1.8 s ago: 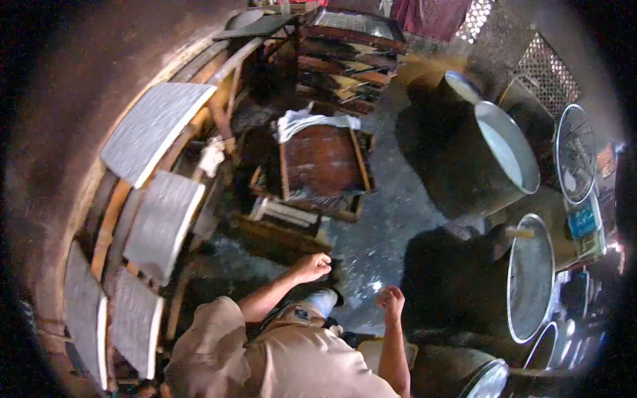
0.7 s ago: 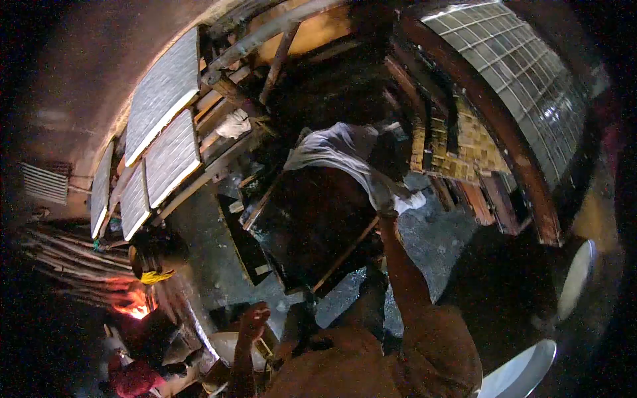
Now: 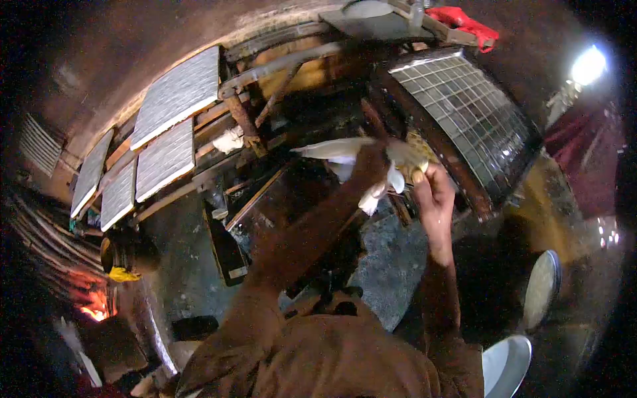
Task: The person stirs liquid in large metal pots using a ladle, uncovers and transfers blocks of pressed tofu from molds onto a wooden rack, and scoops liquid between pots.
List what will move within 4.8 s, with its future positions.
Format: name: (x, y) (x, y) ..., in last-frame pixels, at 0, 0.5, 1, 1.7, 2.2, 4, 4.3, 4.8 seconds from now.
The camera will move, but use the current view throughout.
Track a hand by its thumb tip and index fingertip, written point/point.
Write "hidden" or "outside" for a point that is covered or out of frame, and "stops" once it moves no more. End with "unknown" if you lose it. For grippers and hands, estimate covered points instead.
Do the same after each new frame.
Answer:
white cloth: (363, 159) (334, 101) (290, 45) (517, 38) (461, 116) hidden hidden hidden
plaid cloth: (258, 270) (258, 270) (258, 270) (258, 270) (258, 270) (258, 270) (258, 270) (246, 231)
left hand: (387, 158)/(386, 145) outside unknown
right hand: (418, 175)/(416, 172) (336, 206)/(387, 178) (320, 113)/(319, 80) unknown

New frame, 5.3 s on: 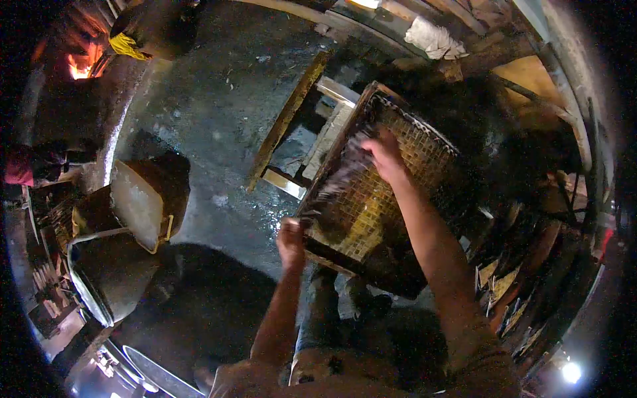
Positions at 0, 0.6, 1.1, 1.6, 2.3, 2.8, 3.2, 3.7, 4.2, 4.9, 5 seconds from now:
plaid cloth: (340, 174) (450, 275) (450, 275) (450, 275) (450, 275) (450, 275) (427, 206) (418, 223) (417, 206) (425, 186) (428, 179)
woven bamboo mat: (388, 194) (397, 196) (401, 205) (547, 235) (557, 347) (554, 335) hidden hidden hidden hidden hidden
left hand: (296, 223)/(297, 224) (336, 227)/(318, 208) (331, 223)/(309, 210) unknown
right hand: (360, 139)/(363, 126) (422, 249)/(423, 234) (404, 299)/(405, 297) (566, 299)/(565, 286) outside (414, 316)/(412, 314) (462, 216)/(468, 210) (437, 301)/(442, 294) (420, 306)/(427, 299) (461, 263)/(470, 261) (468, 255)/(476, 253)

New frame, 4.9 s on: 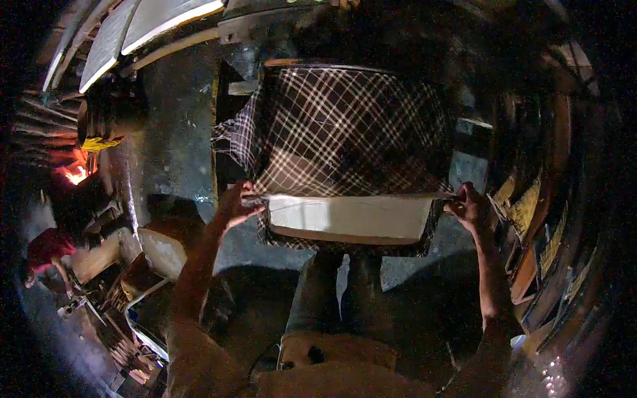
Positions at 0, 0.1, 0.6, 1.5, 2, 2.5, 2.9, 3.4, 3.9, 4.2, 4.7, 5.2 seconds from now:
plaid cloth: (348, 134) (348, 125) (359, 32) (366, 73) (239, 143) stops
dark wooden board: hidden hidden hidden (193, 129) (193, 129) (193, 129) (193, 129) (190, 143) (266, 177) (346, 204) (352, 165) (351, 158)
left hand: (251, 190)/(252, 187) (244, 172)/(248, 172) (189, 32)/(205, 23) (250, 121)/(245, 124) (262, 183)/(255, 178) (238, 210)/(240, 205) (256, 254)/(256, 249) (223, 293)/(225, 291) (213, 248)/(225, 246) (257, 254)/(258, 253) (263, 209)/(255, 208) (292, 163)/(278, 139)
right hand: (451, 201)/(462, 195) (457, 188)/(467, 182) (508, 61)/(504, 50) (467, 143)/(464, 144) (446, 213)/(447, 211) (426, 243)/(435, 241) (202, 195)/(208, 186) (193, 166)/(197, 159) (396, 239)/(410, 213) (429, 270)/(436, 261) (433, 221)/(433, 219) (412, 171)/(425, 155)

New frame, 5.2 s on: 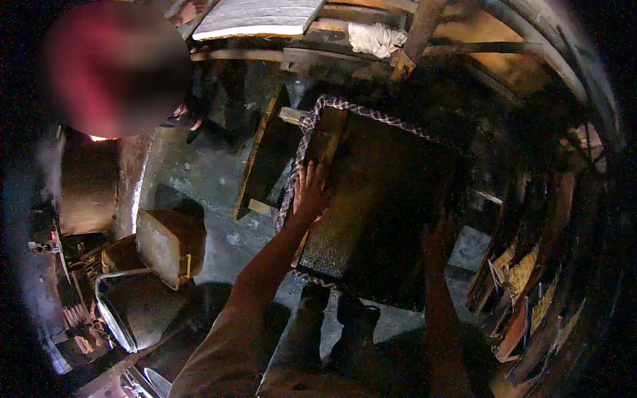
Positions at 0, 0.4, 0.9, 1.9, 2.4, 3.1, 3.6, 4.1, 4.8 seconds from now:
plaid cloth: (318, 111) (318, 111) (306, 180) (333, 184) (333, 184) (348, 193) (342, 114) (382, 127) (371, 125)
dark wooden board: (378, 204) (370, 199) (357, 213) (414, 206) (414, 205) (372, 184) hidden hidden hidden
square wooden tofu mold: hidden hidden hidden hidden hidden (333, 213) (354, 200) (380, 210) (378, 207)
left hand: (326, 193)/(321, 167) (315, 188)/(304, 167) (280, 233)/(279, 226) (425, 265)/(420, 238) (442, 265)/(443, 239) (307, 278)/(306, 267) (276, 265)/(275, 260) (332, 279)/(330, 263) (276, 236)/(270, 228)
right hand: (429, 225)/(444, 212) (414, 200)/(422, 184) (300, 131)/(297, 127) (451, 254)/(453, 250) (455, 273)/(462, 261) (282, 282)/(287, 251) (338, 289)/(349, 273) (401, 302)/(409, 292) (433, 292)/(441, 284)

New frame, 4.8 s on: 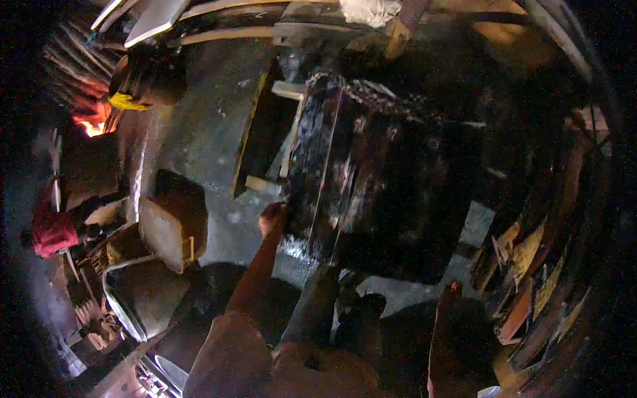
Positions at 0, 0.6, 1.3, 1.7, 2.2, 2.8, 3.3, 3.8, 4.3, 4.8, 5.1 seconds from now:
plaid cloth: (368, 95) (394, 93) hidden hidden hidden (380, 172) stops
square wooden tofu mold: (378, 179) (382, 166) (386, 170) (389, 183) (441, 224) hidden hidden hidden hidden hidden hidden
left hand: (275, 213)/(268, 205) (344, 99)/(335, 80) (304, 163)/(302, 154) (305, 170)/(313, 155) (255, 174)/(273, 162) outside unknown
right hand: (438, 268)/(445, 260) (449, 105)/(456, 86) (465, 239)/(464, 215) (462, 245)/(461, 224) (514, 322)/(511, 307) unknown

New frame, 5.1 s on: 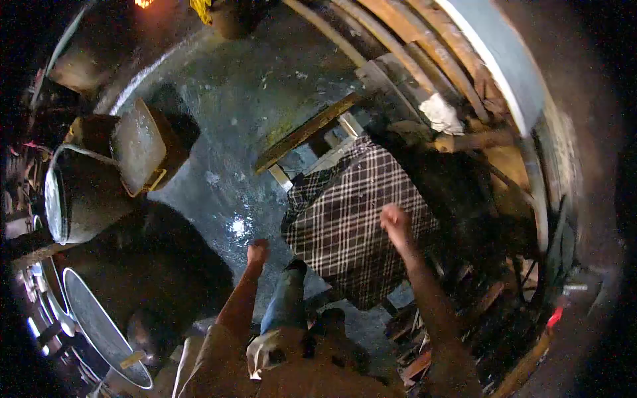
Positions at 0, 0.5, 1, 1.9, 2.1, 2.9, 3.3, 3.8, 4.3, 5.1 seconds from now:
plaid cloth: (358, 221) (349, 219) (365, 229) (438, 308) (435, 315) (431, 259) stops
white pressed tofu slab: hidden hidden (348, 205) (348, 205) (348, 205) (333, 225) (340, 226) (357, 243) (317, 148) (292, 89)
left hand: (266, 241)/(267, 241) (288, 211)/(284, 205) (283, 254)/(282, 247) (387, 366)/(395, 358) (362, 329)/(369, 323) (342, 187)/(336, 182) (352, 204)/(342, 195) (333, 220)/(324, 208) (190, 98)/(191, 89) (225, 14)/(226, 14)
right hand: (383, 215)/(381, 212) (358, 144)/(354, 140) (421, 150)/(422, 148) (494, 279)/(500, 276) (431, 284)/(433, 281) (410, 277)/(404, 272) (409, 280)/(407, 269) (424, 295)/(424, 290) (383, 225)/(392, 212) (355, 65)/(354, 74)

